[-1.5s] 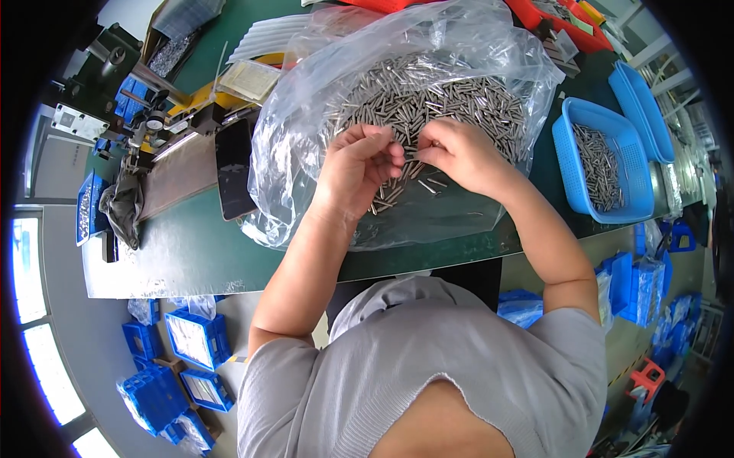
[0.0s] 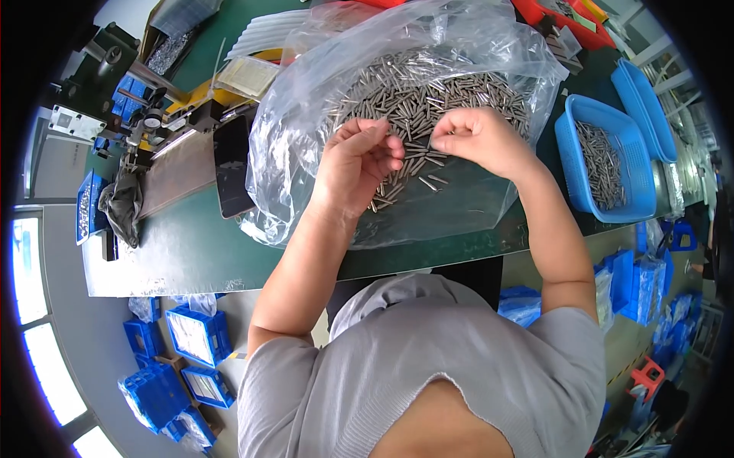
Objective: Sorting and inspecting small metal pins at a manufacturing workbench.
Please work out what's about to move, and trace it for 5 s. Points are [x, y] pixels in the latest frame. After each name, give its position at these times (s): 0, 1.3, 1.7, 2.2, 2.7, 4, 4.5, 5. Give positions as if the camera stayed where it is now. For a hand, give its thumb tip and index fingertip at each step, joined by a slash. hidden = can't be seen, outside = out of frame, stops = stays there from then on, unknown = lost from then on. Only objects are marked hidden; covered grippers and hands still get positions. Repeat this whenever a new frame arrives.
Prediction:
small metal pin: [429, 145] [414, 135] [469, 108] hidden hidden hidden hidden hidden
small metal pin: hidden hidden [436, 161] [427, 161] [425, 146] hidden hidden hidden
small metal pin: [437, 179] [437, 179] [437, 179] [437, 179] [437, 179] [437, 179] [437, 179] [434, 137]
left hand: [379, 123]/[383, 127] [404, 138]/[407, 142] [390, 127]/[396, 135] [383, 124]/[390, 131] [401, 134]/[404, 142] [389, 134]/[391, 137] [386, 125]/[388, 132] [399, 134]/[403, 137]
right hand: [438, 139]/[438, 139] [426, 140]/[423, 143] [469, 101]/[457, 100] [445, 159]/[446, 154] [443, 146]/[451, 145] [592, 136]/[595, 128] [460, 185]/[459, 174] [445, 138]/[442, 134]

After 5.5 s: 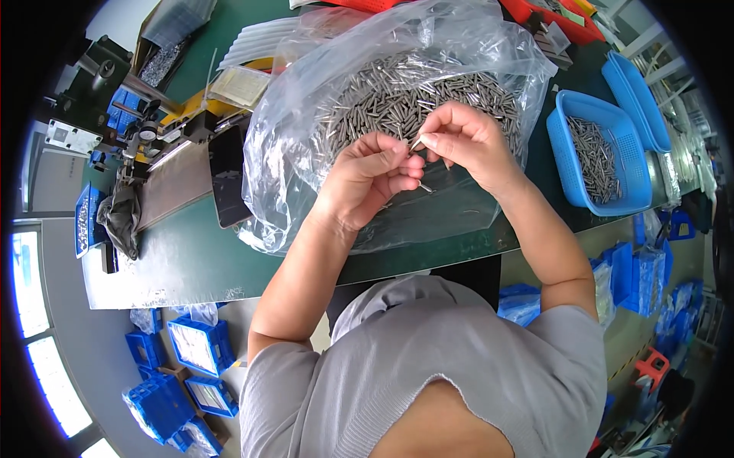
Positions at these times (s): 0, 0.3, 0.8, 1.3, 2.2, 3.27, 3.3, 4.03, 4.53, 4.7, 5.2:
small metal pin: hidden hidden [415, 167] [417, 147] [450, 131] hidden hidden hidden hidden hidden hidden
small metal pin: [424, 188] [424, 188] [424, 188] [424, 188] [424, 188] [424, 188] [424, 188] [424, 188] [424, 188] [421, 172] [413, 151]
left hand: [398, 144]/[403, 148] [399, 146]/[403, 151] [377, 131]/[380, 136] [392, 140]/[397, 146] [377, 130]/[378, 135] [375, 128]/[381, 134] [376, 128]/[381, 134] [389, 139]/[396, 144] [376, 130]/[383, 136] [377, 131]/[380, 136] [390, 138]/[395, 145]
right hand: [428, 139]/[425, 134] [424, 149]/[422, 146] [433, 169]/[433, 159] [436, 145]/[441, 145] [446, 119]/[440, 119] [416, 171]/[420, 165] [416, 169]/[420, 162] [439, 125]/[432, 125] [442, 189]/[447, 177] [437, 175]/[440, 165] [434, 152]/[438, 151]

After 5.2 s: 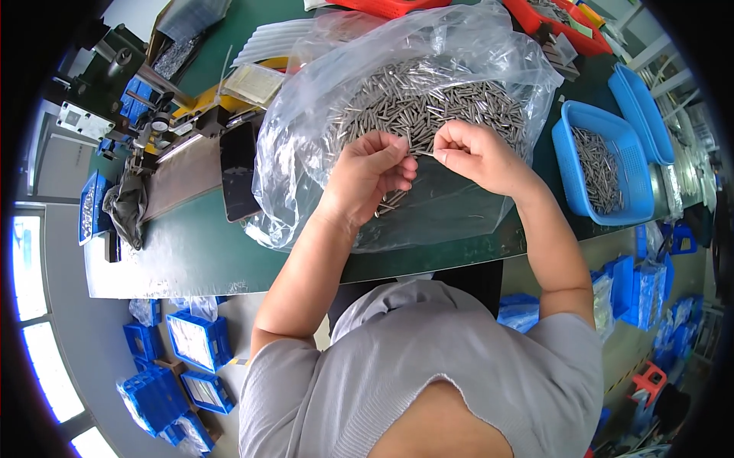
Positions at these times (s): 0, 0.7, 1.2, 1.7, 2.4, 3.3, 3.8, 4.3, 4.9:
small metal pin: [422, 153] [423, 152] [530, 108] hidden hidden hidden hidden hidden hidden
small metal pin: hidden hidden hidden hidden [423, 160] [411, 144] hidden hidden hidden
small metal pin: hidden hidden hidden hidden hidden hidden [431, 169] [429, 171] [416, 146]
left hand: [399, 141]/[403, 148] [413, 152]/[412, 158] [384, 140]/[387, 146] unknown
right hand: [441, 157]/[445, 155] [428, 161]/[429, 161] [523, 115]/[530, 115] [456, 150]/[452, 137] [440, 162]/[439, 155] [421, 147]/[422, 147] [433, 153]/[434, 149] [438, 149]/[437, 146] [428, 139]/[426, 137]

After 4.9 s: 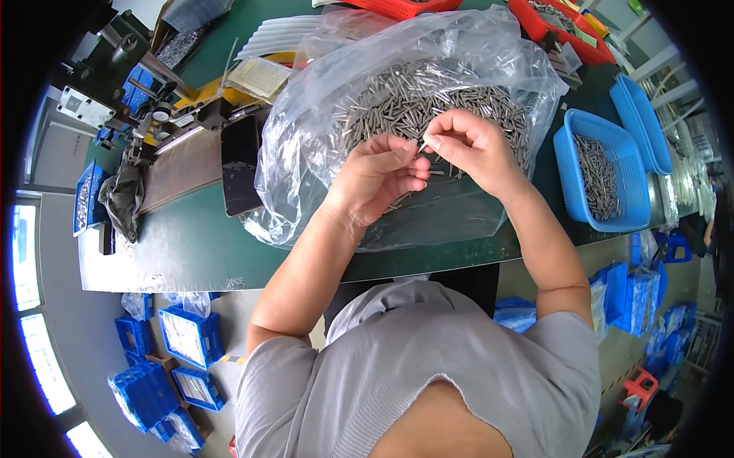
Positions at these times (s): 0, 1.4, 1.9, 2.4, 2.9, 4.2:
small metal pin: hidden [435, 153] [425, 147] [417, 144] hidden hidden
left hand: [408, 143]/[415, 150] [390, 127]/[391, 136] [402, 138]/[409, 145] [408, 143]/[413, 152] [377, 123]/[377, 130] [396, 136]/[405, 142]
right hand: [435, 140]/[432, 139] [449, 153]/[450, 147] [442, 141]/[445, 138] [423, 152]/[427, 150] [434, 124]/[432, 121] [444, 121]/[437, 123]

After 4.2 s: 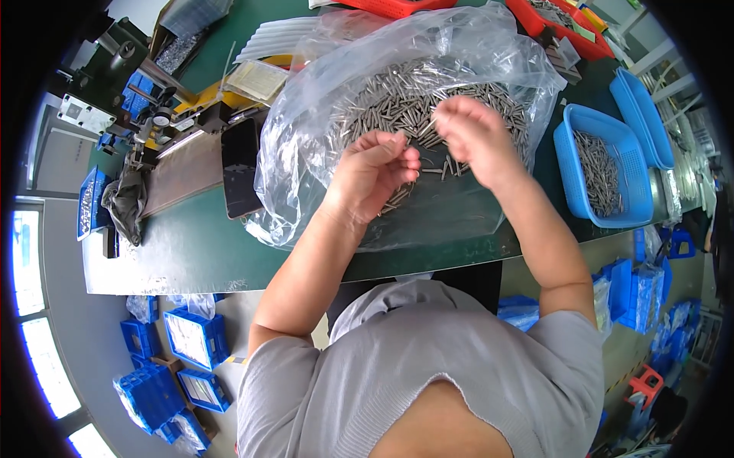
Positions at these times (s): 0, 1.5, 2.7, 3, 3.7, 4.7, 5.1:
small metal pin: [431, 171] [418, 173] [424, 146] [469, 116] hidden hidden hidden
small metal pin: hidden hidden hidden hidden [437, 167] [421, 150] [424, 143]
left hand: [394, 135]/[403, 142] [391, 133]/[398, 140] [407, 139]/[411, 145] [383, 140]/[387, 143] [390, 129]/[391, 137] [406, 142]/[409, 149] [401, 138]/[404, 145]
right hand: [442, 119]/[434, 121] [434, 178]/[439, 167] [422, 147]/[425, 151] [482, 120]/[490, 120] [460, 175]/[452, 165] [433, 149]/[434, 147] [442, 135]/[440, 136]

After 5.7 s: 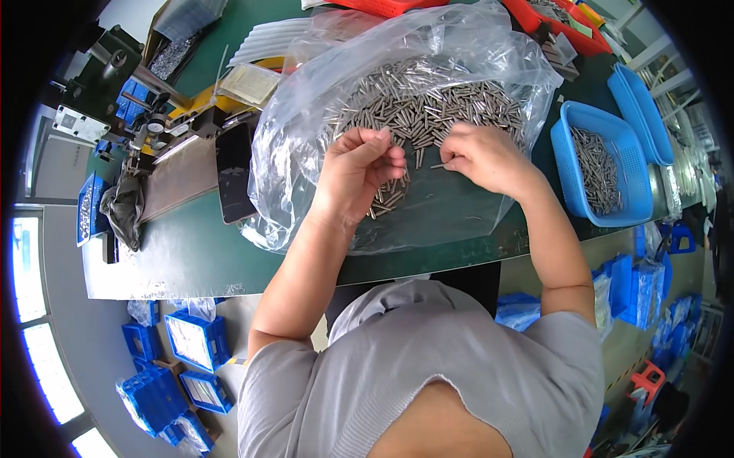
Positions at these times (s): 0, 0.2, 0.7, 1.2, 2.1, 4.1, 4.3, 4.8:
small metal pin: [438, 166] [426, 164] [422, 156] [412, 147] hidden hidden hidden hidden
left hand: [379, 132]/[387, 139] [388, 136]/[393, 144] [405, 147]/[409, 155] [402, 142]/[405, 151] [390, 136]/[394, 145] [395, 138]/[394, 146] [403, 142]/[402, 152] [402, 142]/[405, 151]
right hand: [455, 167]/[454, 158] [445, 163]/[447, 158] [439, 156]/[440, 152] [420, 152]/[419, 151] [437, 152]/[439, 145] [435, 145]/[438, 143] [432, 150]/[437, 147] [418, 151]/[422, 152]

